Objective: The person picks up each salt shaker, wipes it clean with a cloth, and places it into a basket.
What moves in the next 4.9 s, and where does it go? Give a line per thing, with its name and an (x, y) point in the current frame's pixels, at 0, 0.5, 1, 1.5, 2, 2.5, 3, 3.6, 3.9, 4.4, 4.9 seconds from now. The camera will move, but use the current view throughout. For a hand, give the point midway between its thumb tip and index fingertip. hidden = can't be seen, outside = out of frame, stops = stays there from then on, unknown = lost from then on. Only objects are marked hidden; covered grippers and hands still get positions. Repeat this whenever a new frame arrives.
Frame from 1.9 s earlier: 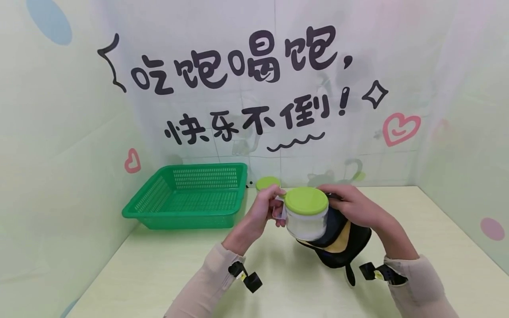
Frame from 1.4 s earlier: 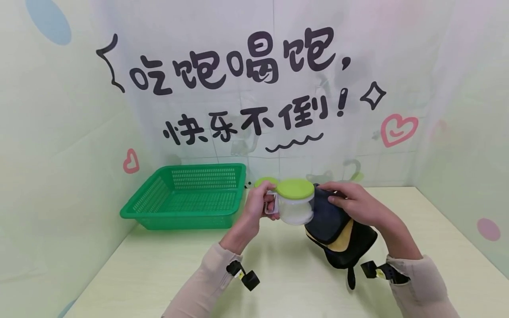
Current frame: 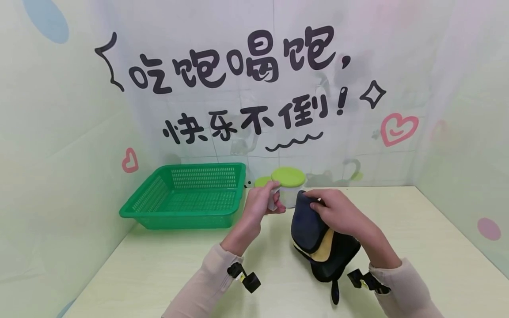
navy and yellow cloth: (322, 236) (329, 229) (322, 234) (312, 238) (315, 243) (320, 245) (337, 241) (338, 239) (337, 243) (318, 248) (332, 246)
right hand: (300, 199) (309, 193) (299, 198) (286, 203) (287, 209) (292, 215) (311, 205) (314, 200) (309, 208) (291, 216) (305, 211)

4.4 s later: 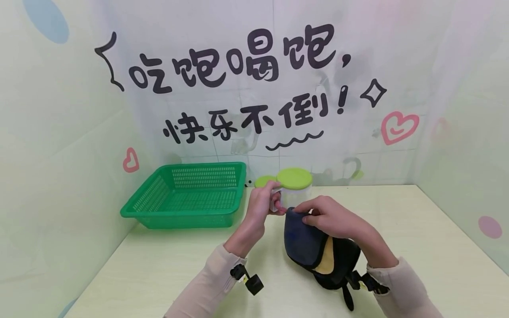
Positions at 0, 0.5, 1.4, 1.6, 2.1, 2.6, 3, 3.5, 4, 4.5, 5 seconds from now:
salt shaker with green lid: (294, 188) (292, 188) (299, 198) (301, 199) (303, 199) (299, 193) (292, 188) (259, 183) (219, 174) (195, 170) (189, 179)
navy and yellow cloth: (318, 247) (332, 245) (332, 232) (328, 234) (320, 234) (335, 216) (340, 213) (349, 209) (346, 207) (345, 200) (345, 203)
left hand: (271, 192) (269, 191) (266, 195) (267, 196) (270, 196) (269, 190) (263, 189) (235, 184) (200, 171) (180, 160) (176, 174)
right hand: (291, 216) (305, 210) (310, 196) (307, 196) (306, 195) (323, 186) (330, 182) (342, 179) (344, 182) (348, 173) (344, 174)

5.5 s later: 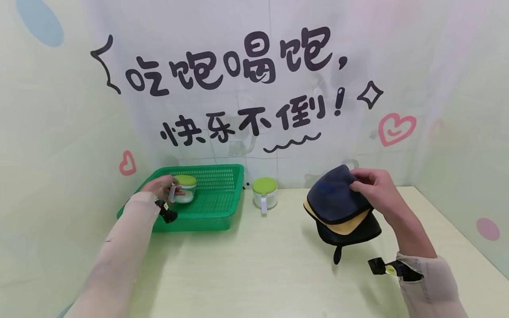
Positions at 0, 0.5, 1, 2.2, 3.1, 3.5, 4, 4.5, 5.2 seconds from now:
salt shaker with green lid: (265, 193) (265, 193) (265, 193) (265, 193) (265, 193) (265, 193) (265, 196) (265, 198) (279, 199)
navy and yellow cloth: (341, 207) (341, 209) (339, 210) (354, 218) (354, 217) (351, 217) (350, 216) (348, 218) (337, 226)
left hand: (173, 185) (167, 191) (171, 192) (236, 169) (258, 201) (261, 202) (261, 202) (257, 199) (264, 193)
right hand: (339, 178) (338, 180) (335, 180) (347, 178) (334, 185) (332, 186) (331, 187) (329, 188) (318, 198)

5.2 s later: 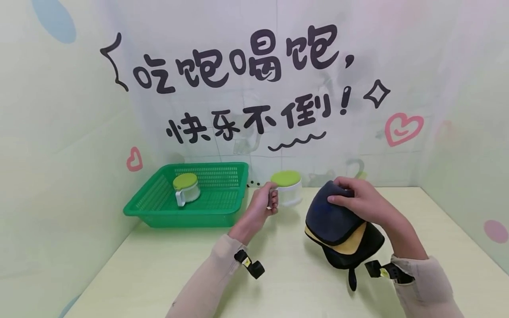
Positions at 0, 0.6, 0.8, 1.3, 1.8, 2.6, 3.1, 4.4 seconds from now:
salt shaker with green lid: (286, 188) (300, 186) (303, 185) (301, 186) (300, 185) (299, 184) (298, 185) (295, 184)
navy and yellow cloth: (341, 225) (328, 233) (323, 236) (324, 242) (320, 240) (319, 239) (319, 239) (325, 244)
left hand: (268, 191) (280, 190) (283, 190) (281, 190) (281, 189) (278, 189) (277, 190) (272, 187)
right hand: (322, 197) (302, 199) (295, 202) (292, 211) (292, 208) (290, 208) (291, 208) (294, 213)

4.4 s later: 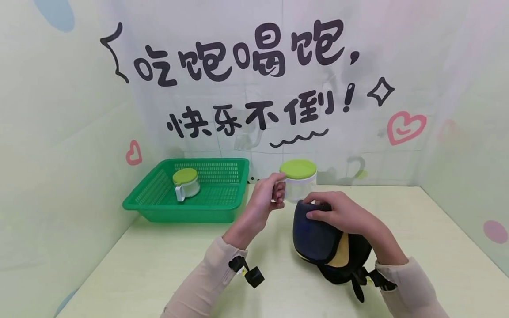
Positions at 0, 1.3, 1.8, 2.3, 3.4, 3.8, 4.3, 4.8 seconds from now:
navy and yellow cloth: (328, 241) (333, 242) (330, 234) (334, 234) (334, 232) (341, 239) (337, 230) (341, 239)
right hand: (297, 209) (301, 210) (304, 201) (306, 201) (308, 197) (309, 206) (312, 194) (309, 204)

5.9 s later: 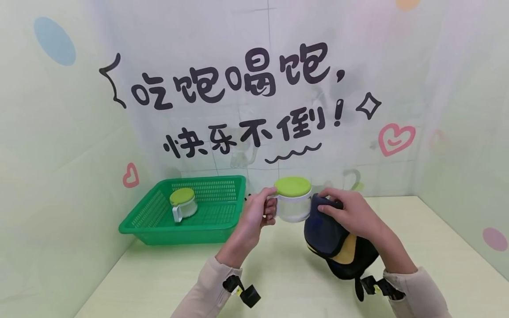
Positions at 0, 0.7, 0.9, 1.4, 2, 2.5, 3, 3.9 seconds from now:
salt shaker with green lid: (293, 199) (295, 199) (295, 200) (296, 202) (298, 205) (299, 205) (300, 208) (303, 211)
navy and yellow cloth: (337, 238) (341, 235) (342, 236) (343, 237) (347, 245) (345, 236) stops

